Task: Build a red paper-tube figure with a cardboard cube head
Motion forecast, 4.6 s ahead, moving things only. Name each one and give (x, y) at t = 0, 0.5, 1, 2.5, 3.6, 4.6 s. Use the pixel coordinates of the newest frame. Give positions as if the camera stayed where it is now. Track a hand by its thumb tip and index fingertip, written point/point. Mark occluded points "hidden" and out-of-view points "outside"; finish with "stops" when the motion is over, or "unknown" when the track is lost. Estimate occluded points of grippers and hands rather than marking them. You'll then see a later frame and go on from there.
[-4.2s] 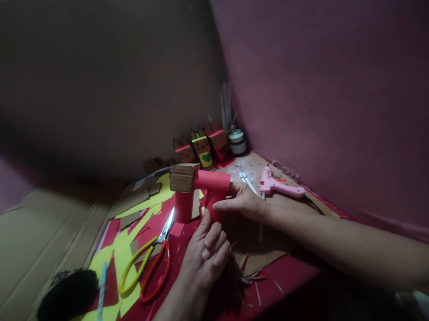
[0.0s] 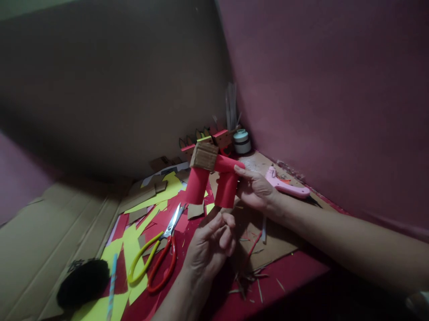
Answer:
red paper-tube figure with cardboard cube head: (214, 169) (220, 162) (219, 194) (216, 176) (219, 176) (213, 176)
left hand: (227, 212)/(233, 226) (218, 211)/(224, 208) (200, 194)/(192, 177) (230, 195)/(211, 173) (222, 199)/(215, 186) (217, 186)/(216, 183)
right hand: (232, 166)/(230, 166) (239, 160)/(238, 157) (234, 172)/(229, 171) (229, 189)/(222, 166) (231, 200)/(218, 179) (236, 169)/(237, 164)

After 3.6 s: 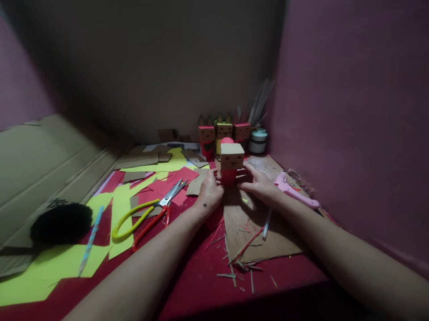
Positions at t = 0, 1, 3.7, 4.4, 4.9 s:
left hand: (224, 187)/(222, 172) (236, 168)/(235, 165) unknown
right hand: (238, 188)/(230, 165) (261, 157)/(263, 153) (246, 167)/(248, 166) (242, 172)/(247, 163) (233, 178)/(238, 158)

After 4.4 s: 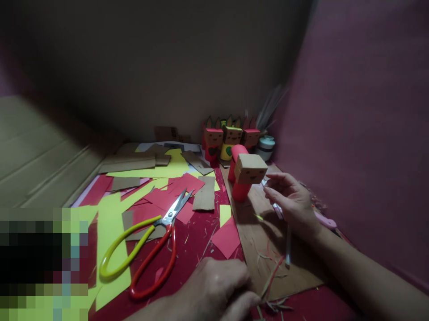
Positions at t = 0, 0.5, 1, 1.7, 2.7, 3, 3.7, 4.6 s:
red paper-tube figure with cardboard cube head: (245, 174) (245, 174) (246, 172) (248, 173) (256, 174) stops
left hand: (252, 298)/(249, 307) (248, 296)/(245, 303) (247, 291)/(243, 298) (245, 291)/(243, 299) (254, 181)/(254, 159) (253, 181)/(253, 159) (252, 180)/(254, 161) (245, 187)/(253, 160)
right hand: (263, 188)/(266, 177) (249, 192)/(252, 168) (241, 190)/(241, 173) (244, 191)/(246, 174) (250, 194)/(249, 166) stops

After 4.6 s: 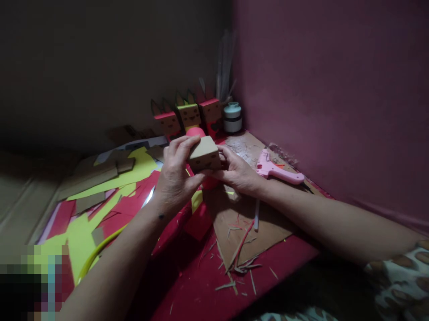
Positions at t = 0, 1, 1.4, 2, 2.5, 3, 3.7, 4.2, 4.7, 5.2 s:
left hand: (206, 170)/(202, 140) (165, 151)/(165, 144) (179, 189)/(183, 190) (191, 195)/(191, 207) (191, 199)/(195, 203) (182, 192)/(178, 206) (180, 192)/(182, 213) (196, 200)/(200, 214) (196, 206)/(204, 210) (185, 195)/(191, 197)
right hand: (204, 178)/(205, 150) (209, 185)/(205, 160) (210, 186)/(205, 170) (213, 185)/(207, 169) (212, 186)/(206, 171) (212, 185)/(206, 171) (239, 143)/(238, 134) (203, 204)/(201, 207) (207, 203)/(208, 212) (205, 213)/(206, 222)

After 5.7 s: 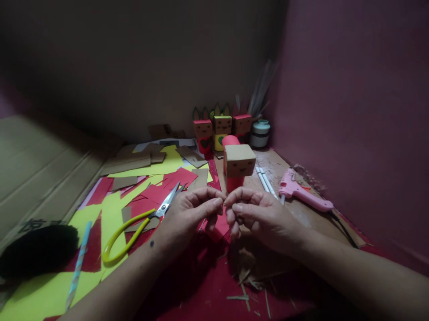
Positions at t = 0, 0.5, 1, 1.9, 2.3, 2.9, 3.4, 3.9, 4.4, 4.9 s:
left hand: (225, 200)/(226, 204) (216, 193)/(213, 208) (218, 200)/(224, 206) (212, 196)/(213, 205) (228, 201)/(228, 210) (226, 198)/(221, 210) (218, 201)/(214, 206) (225, 198)/(221, 207) (220, 200)/(212, 205) (217, 193)/(218, 198)
right hand: (230, 209)/(227, 206) (232, 213)/(217, 196) (244, 229)/(210, 211) (252, 220)/(213, 198) (250, 224)/(207, 189) (234, 233)/(209, 187) (231, 239)/(212, 187) (234, 236)/(212, 188) (230, 241)/(213, 189) (240, 230)/(209, 188)

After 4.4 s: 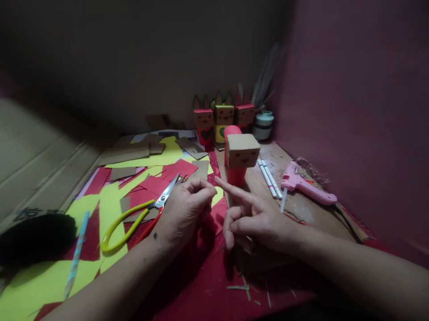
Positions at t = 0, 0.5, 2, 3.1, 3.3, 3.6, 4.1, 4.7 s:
scissors with yellow and red handles: (147, 213) (147, 213) (147, 213) (147, 213) (147, 213) (147, 213) (140, 214) (123, 193)
left hand: (221, 191)/(213, 196) (218, 184)/(219, 189) (215, 190)/(215, 198) unknown
right hand: (232, 232)/(214, 180) (243, 221)/(210, 180) (234, 235)/(208, 184) (267, 159)/(269, 142) (266, 167)/(266, 158) (236, 210)/(228, 213) (196, 255)/(196, 267) (204, 259)/(200, 276)

